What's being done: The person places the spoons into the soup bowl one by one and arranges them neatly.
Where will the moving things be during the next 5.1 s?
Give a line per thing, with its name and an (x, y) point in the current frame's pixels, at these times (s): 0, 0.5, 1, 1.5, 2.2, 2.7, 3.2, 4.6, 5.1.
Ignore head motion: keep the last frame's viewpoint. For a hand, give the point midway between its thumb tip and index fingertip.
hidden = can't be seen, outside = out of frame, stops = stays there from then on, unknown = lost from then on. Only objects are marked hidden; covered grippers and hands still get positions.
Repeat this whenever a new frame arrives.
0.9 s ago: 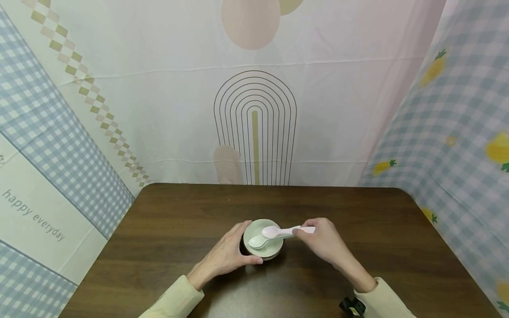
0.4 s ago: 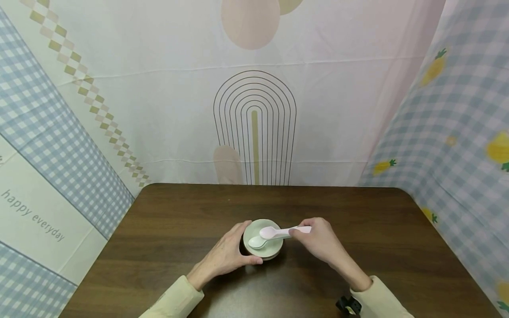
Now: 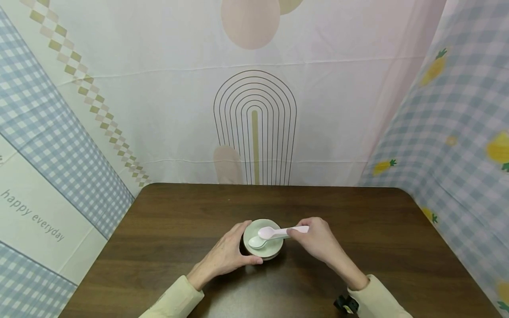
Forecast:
right hand: (292, 234) (288, 234) (287, 235) (287, 234) (288, 232) (287, 229) (292, 229) (293, 225) (291, 221)

